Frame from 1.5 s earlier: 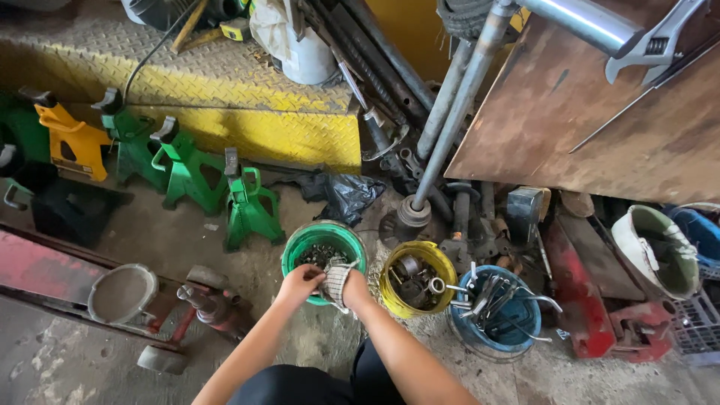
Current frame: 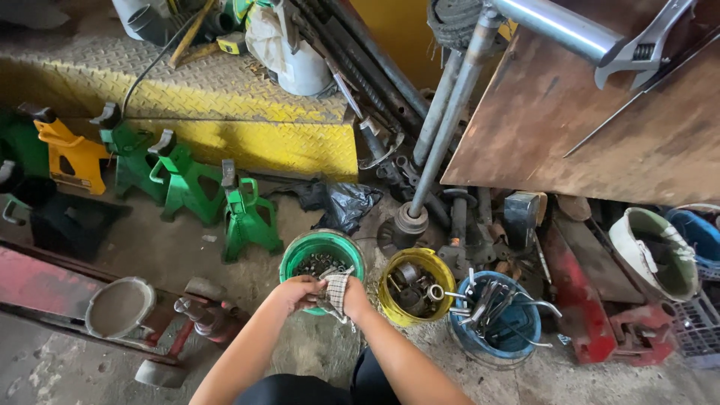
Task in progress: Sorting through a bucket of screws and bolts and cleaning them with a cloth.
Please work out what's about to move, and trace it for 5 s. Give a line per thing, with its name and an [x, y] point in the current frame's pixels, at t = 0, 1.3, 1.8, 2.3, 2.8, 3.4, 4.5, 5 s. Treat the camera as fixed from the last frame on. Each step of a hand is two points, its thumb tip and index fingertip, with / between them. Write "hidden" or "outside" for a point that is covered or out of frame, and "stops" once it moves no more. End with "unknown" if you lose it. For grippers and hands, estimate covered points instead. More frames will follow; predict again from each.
left hand: [324, 281]/[322, 285] [322, 283]/[322, 287] [320, 278]/[323, 284] [320, 277]/[323, 281] [319, 281]/[322, 282] [323, 282]/[323, 282] [312, 262]/[313, 259] [313, 275]/[318, 267]
right hand: [334, 281]/[325, 281] [335, 281]/[325, 281] [330, 283]/[323, 281] [327, 286]/[323, 283] [328, 285]/[324, 280] [324, 286]/[323, 281] [341, 267]/[334, 267] [345, 275]/[339, 274]

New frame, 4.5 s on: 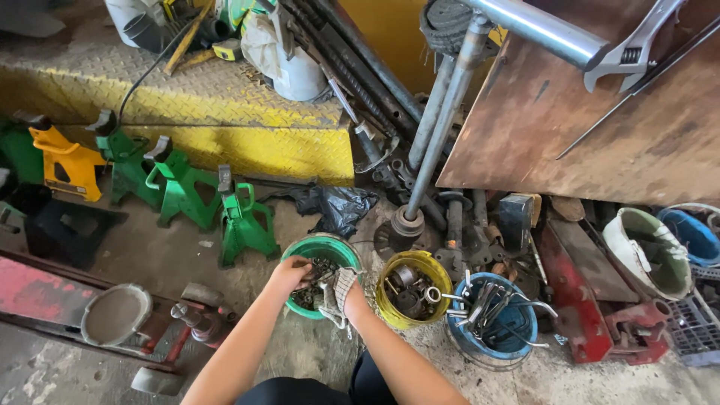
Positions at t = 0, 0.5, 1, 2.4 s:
left hand: [309, 266]/[310, 264] [310, 279]/[316, 272] [309, 284]/[312, 276] [310, 273]/[311, 262]

